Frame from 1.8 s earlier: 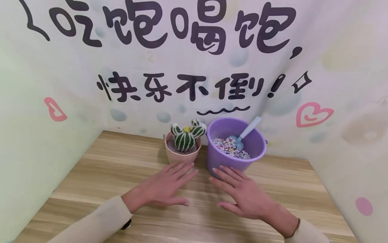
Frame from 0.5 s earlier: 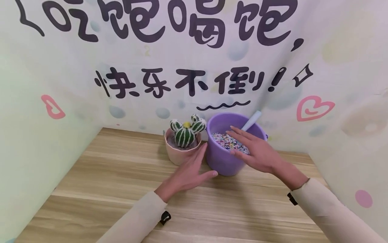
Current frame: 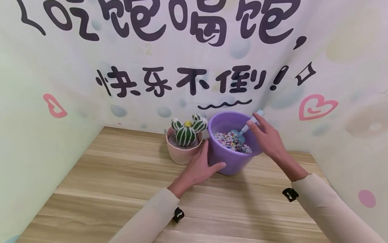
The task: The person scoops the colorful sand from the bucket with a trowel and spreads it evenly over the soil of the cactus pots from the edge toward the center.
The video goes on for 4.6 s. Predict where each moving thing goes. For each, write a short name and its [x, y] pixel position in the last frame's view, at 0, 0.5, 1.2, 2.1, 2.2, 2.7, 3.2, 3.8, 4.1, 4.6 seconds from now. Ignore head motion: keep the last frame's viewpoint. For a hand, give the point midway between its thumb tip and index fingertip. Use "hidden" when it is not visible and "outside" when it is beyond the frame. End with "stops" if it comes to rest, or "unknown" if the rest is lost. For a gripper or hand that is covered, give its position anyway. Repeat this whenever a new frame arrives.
right hand: [251, 116] [262, 111] [261, 110] [251, 109] [250, 110] [250, 115] stops

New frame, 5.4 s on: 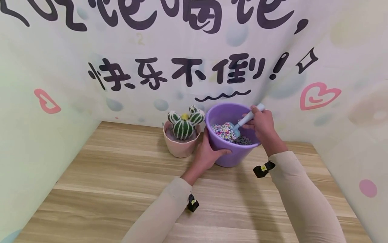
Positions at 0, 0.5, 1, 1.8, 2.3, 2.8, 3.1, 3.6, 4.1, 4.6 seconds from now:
light blue trowel: [241, 123] [241, 121] [241, 119] [243, 117] [245, 116] [248, 114] [250, 115] [254, 120] [257, 124] [256, 129]
left hand: [217, 136] [217, 136] [217, 136] [217, 136] [217, 136] [216, 136] [214, 137] [215, 141] [209, 145] [203, 149]
right hand: [252, 108] [254, 107] [256, 106] [259, 105] [262, 103] [267, 103] [269, 104] [276, 109] [281, 114] [281, 120]

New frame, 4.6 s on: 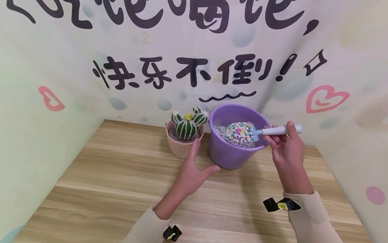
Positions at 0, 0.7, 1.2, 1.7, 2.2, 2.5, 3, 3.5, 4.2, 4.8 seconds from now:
light blue trowel: [261, 132] [258, 140] [255, 144] [251, 147] [245, 150] [243, 153] [238, 157] [238, 158] [238, 159] [233, 158]
cactus in pink pot: [186, 134] [186, 134] [186, 134] [186, 134] [186, 133] [186, 133] [186, 133] [186, 134] [187, 137] [187, 144]
left hand: [206, 150] [194, 150] [185, 144] [181, 139] [182, 132] [182, 131] [182, 130] [181, 130] [181, 132] [178, 137]
right hand: [287, 123] [283, 132] [282, 138] [278, 140] [273, 144] [270, 145] [265, 147] [265, 149] [265, 151] [259, 150]

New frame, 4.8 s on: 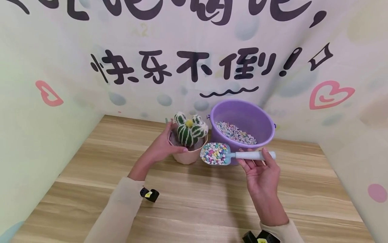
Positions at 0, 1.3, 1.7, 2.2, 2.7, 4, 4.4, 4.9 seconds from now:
cactus in pink pot: [188, 141] [189, 153] [191, 156] [192, 159] stops
left hand: [179, 133] [180, 145] [182, 147] [183, 149] [184, 150] [181, 153] [185, 156] [184, 155]

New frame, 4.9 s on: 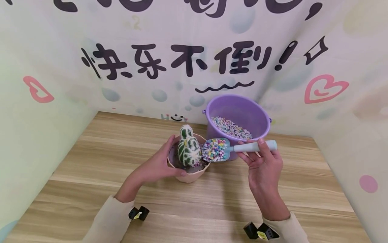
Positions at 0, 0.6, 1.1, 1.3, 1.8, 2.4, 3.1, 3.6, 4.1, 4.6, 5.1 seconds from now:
light blue trowel: [233, 148] [233, 147] [232, 146] [232, 146] [231, 147] [230, 146] [230, 143] [228, 142] stops
right hand: [258, 139] [257, 138] [255, 137] [255, 137] [256, 137] [255, 137] [251, 136] [248, 135] stops

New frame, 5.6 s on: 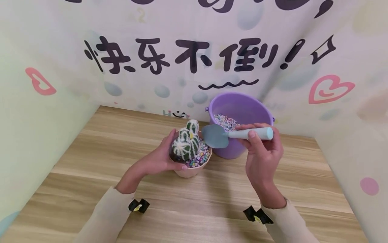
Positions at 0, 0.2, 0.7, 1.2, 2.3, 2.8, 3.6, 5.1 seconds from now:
light blue trowel: [231, 135] [233, 131] [237, 119] [246, 105] [243, 101] [238, 101] [236, 104] [239, 112]
right hand: [251, 130] [253, 123] [259, 106] [270, 88] [257, 83] [245, 88] [242, 91] [244, 93]

